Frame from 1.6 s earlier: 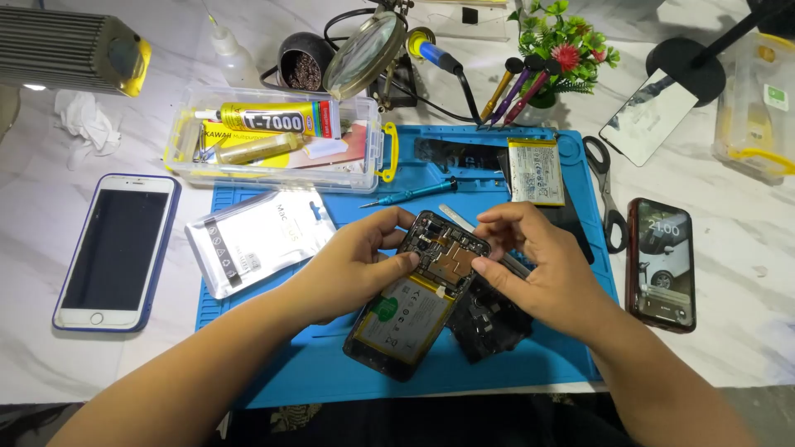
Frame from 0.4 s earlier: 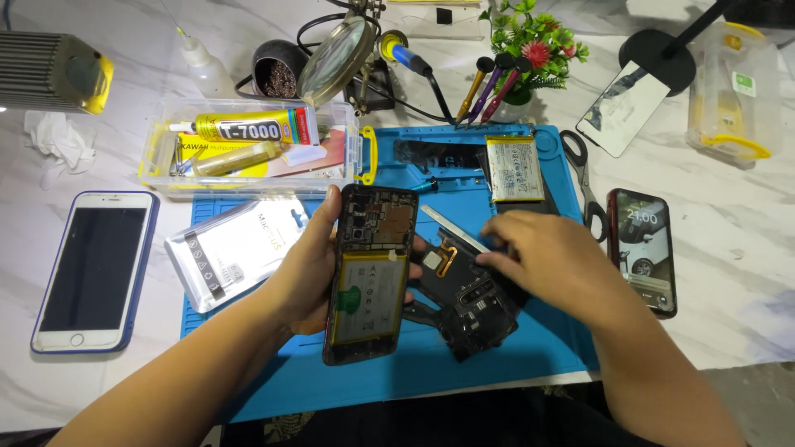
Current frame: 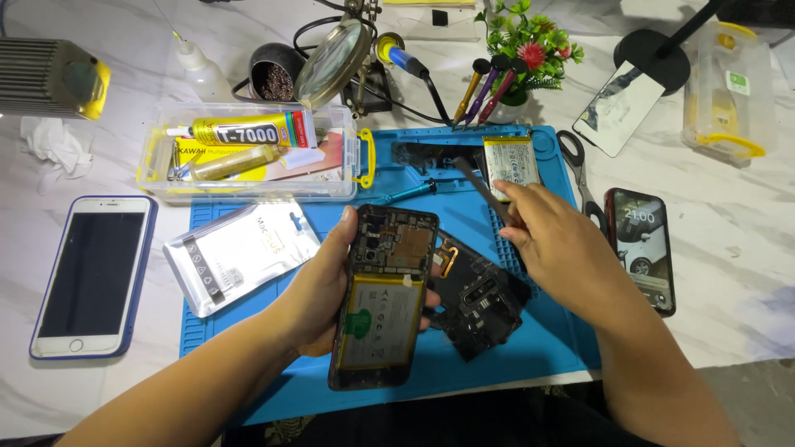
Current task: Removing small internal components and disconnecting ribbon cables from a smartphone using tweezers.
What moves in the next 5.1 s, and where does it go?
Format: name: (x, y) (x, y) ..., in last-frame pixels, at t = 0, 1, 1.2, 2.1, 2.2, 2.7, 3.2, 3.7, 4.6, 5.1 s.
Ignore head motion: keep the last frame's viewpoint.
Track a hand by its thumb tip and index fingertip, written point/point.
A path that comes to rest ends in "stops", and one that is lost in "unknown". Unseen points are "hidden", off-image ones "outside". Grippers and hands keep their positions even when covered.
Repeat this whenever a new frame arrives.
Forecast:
opened smartphone with exposed battery: (383, 298) (400, 330) (397, 320) (396, 304) (398, 304) (396, 301) (399, 304) (400, 311) (400, 315) (396, 317)
curved metal tweezers: (487, 195) (590, 298) (537, 303) (505, 293) (489, 291) (522, 291) (531, 263) (526, 271) (521, 282) (546, 270)
left hand: (350, 211)/(435, 254) (374, 239)/(458, 309) (366, 229)/(450, 289) (349, 223)/(441, 247) (351, 225)/(441, 244) (350, 221)/(439, 243) (357, 224)/(440, 250) (360, 229)/(444, 249) (364, 229)/(452, 287) (361, 229)/(450, 289)
right hand: (504, 232)/(497, 193) (522, 269)/(528, 252) (483, 273)/(475, 251) (455, 253)/(449, 236) (446, 256)/(447, 237) (450, 248)/(448, 241) (459, 238)/(459, 231) (450, 245)/(452, 237) (445, 250)/(444, 243) (463, 247)/(463, 242)

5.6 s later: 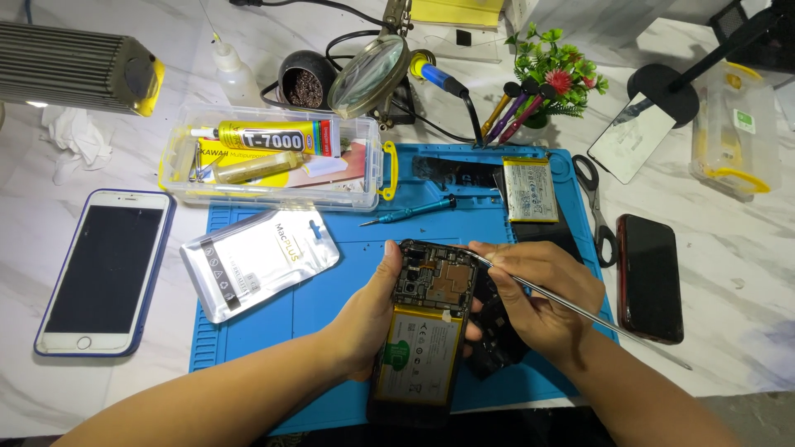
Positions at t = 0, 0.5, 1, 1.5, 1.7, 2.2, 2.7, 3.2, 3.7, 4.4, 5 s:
curved metal tweezers: (574, 308) (555, 321) (570, 263) (579, 292) (575, 291) (567, 296) (557, 295) (579, 307) (561, 297) (567, 297) (567, 317)
left hand: (394, 241)/(477, 305) (397, 246)/(478, 314) (397, 242)/(479, 312) (394, 240)/(473, 304) (395, 240)/(473, 303) (399, 246)/(468, 300) (405, 250)/(476, 312) (398, 245)/(477, 308) (401, 247)/(475, 301) (407, 249)/(479, 308) (410, 252)/(474, 315)
right hand: (492, 271)/(493, 265) (477, 276)/(475, 272) (487, 260)/(489, 257) (485, 266)/(487, 262) (483, 266)/(485, 259) (477, 270)/(479, 261) (470, 274)/(469, 264) (494, 270)/(491, 261) (486, 279)/(494, 269) (494, 281)/(499, 275) (487, 288)/(491, 286)

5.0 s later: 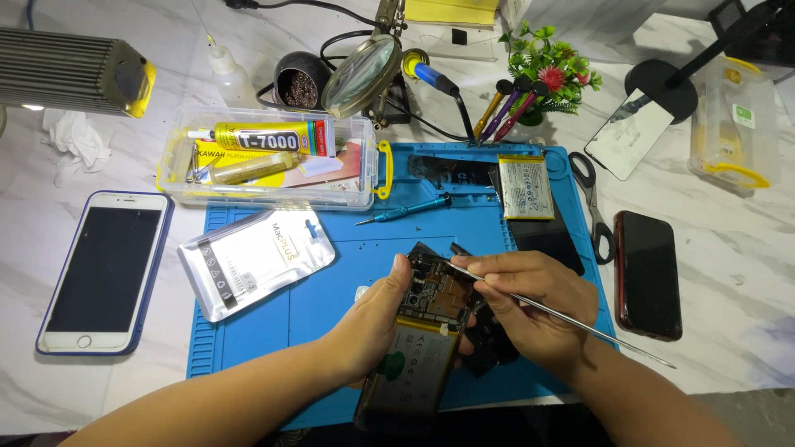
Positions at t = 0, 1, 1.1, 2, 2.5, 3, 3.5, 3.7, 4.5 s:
opened smartphone with exposed battery: (416, 341) (411, 334) (414, 338) (414, 333) (414, 336) (415, 341) (405, 321) (412, 336) (411, 335)
curved metal tweezers: (559, 315) (609, 289) (607, 290) (571, 290) (565, 298) (572, 285) (567, 275) (591, 281) (568, 303)
left hand: (403, 252)/(468, 315) (388, 239)/(469, 297) (394, 244)/(474, 313) (391, 244)/(469, 300) (394, 246)/(470, 289) (395, 247)/(473, 314) (381, 233)/(459, 291) (394, 244)/(472, 313) (392, 245)/(470, 305)
right hand: (480, 287)/(484, 285) (522, 269)/(526, 261) (519, 274)/(530, 267) (490, 281)/(502, 270) (488, 284)/(499, 278) (491, 277)/(499, 272) (506, 293)/(513, 284) (514, 277)/(525, 269) (492, 285)/(502, 279)

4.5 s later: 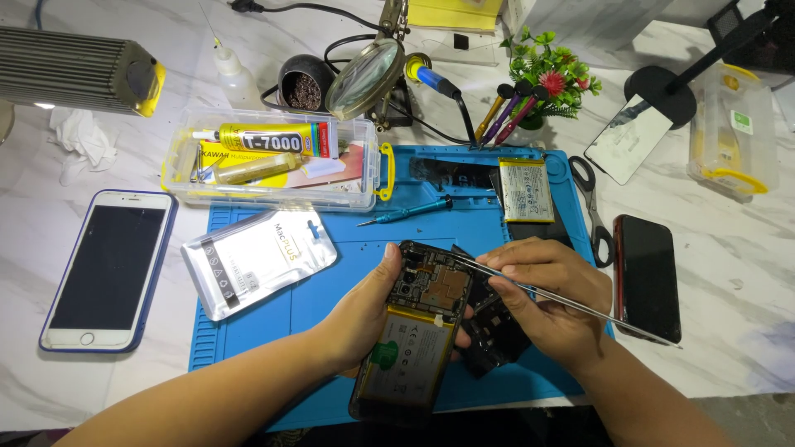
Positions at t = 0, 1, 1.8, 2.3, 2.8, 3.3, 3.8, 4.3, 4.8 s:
curved metal tweezers: (566, 302) (570, 261) (564, 297) (563, 296) (565, 304) (570, 306) (579, 304) (576, 313) (578, 313)
left hand: (393, 243)/(470, 304) (415, 259)/(468, 319) (397, 247)/(468, 306) (402, 253)/(471, 321) (399, 247)/(470, 311) (403, 249)/(473, 313) (389, 243)/(473, 314) stops
right hand: (492, 284)/(502, 277) (507, 266)/(519, 260) (488, 281)/(500, 275) (483, 287)/(494, 285) (489, 287)/(500, 279) (491, 285)/(502, 282) (502, 284)/(515, 275) stops

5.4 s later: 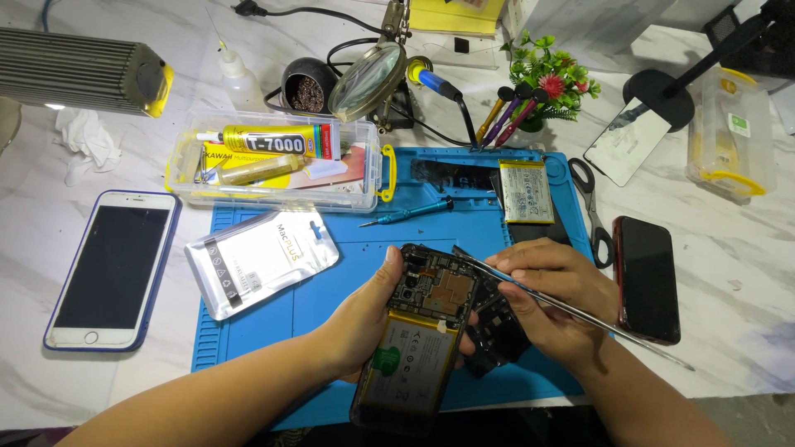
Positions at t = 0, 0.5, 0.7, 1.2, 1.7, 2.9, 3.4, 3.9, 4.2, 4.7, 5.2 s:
opened smartphone with exposed battery: (414, 337) (414, 339) (414, 339) (416, 336) (414, 334) (401, 303) (391, 280) (376, 295) (380, 306) stops
curved metal tweezers: (578, 313) (577, 316) (572, 324) (586, 294) (611, 298) (558, 282) (552, 261) (539, 269) (536, 277) (509, 344) (513, 355)
left hand: (394, 247)/(473, 316) (396, 248)/(473, 317) (397, 247)/(473, 313) (400, 251)/(475, 307) (374, 244)/(468, 282) (351, 207)/(435, 234) (362, 206)/(392, 207) (375, 215)/(369, 223) (383, 233)/(366, 227) (428, 280)/(427, 274) (426, 274)/(435, 262)
right hand: (500, 286)/(513, 279) (499, 290)/(512, 283) (501, 292)/(507, 285) (513, 262)/(530, 259) (540, 253)/(557, 244) (508, 256)/(510, 241) (495, 257)/(502, 243) (476, 263)/(483, 251) (469, 268)/(477, 256) (453, 315)/(456, 306) (458, 321)/(465, 311)

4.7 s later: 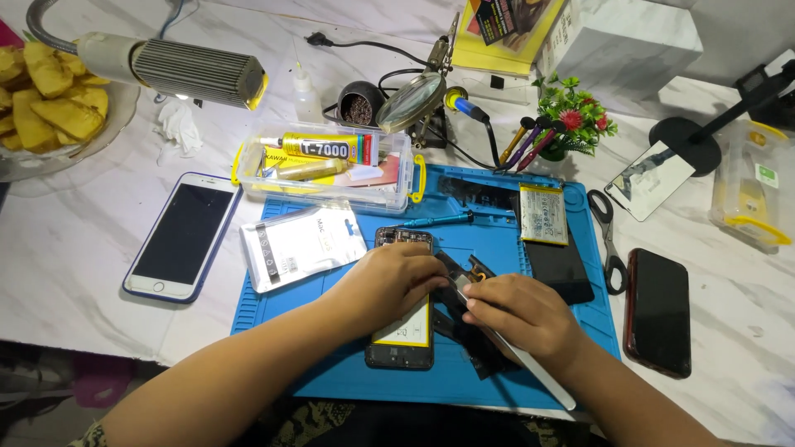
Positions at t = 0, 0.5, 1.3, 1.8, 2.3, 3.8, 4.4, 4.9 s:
opened smartphone with exposed battery: (401, 299) (401, 299) (401, 299) (401, 299) (401, 299) (394, 277) (390, 279) (383, 278)
curved metal tweezers: (513, 345) (515, 352) (507, 347) (556, 303) (544, 297) (505, 301) (544, 297) (621, 284)
black motherboard cover with fingerprint sensor: (479, 323) (479, 323) (479, 323) (479, 323) (479, 323) (477, 327) (509, 318) (565, 283)
small black plastic bottom cover: (445, 325) (445, 325) (445, 325) (445, 325) (445, 325) (445, 325) (437, 345) (461, 329)
left hand: (446, 282)/(445, 279) (444, 276)/(454, 268) (446, 276)/(449, 274) (398, 242)/(408, 229) (424, 257)/(427, 235) (445, 321)/(421, 327) (423, 352)/(428, 326) (455, 332)/(449, 315)
right hand: (465, 315)/(468, 304) (469, 318)/(475, 308) (465, 313)/(469, 303) (504, 273)/(516, 261) (484, 279)/(489, 273) (492, 326)/(510, 294) (539, 328)/(545, 299) (589, 300)/(612, 286)

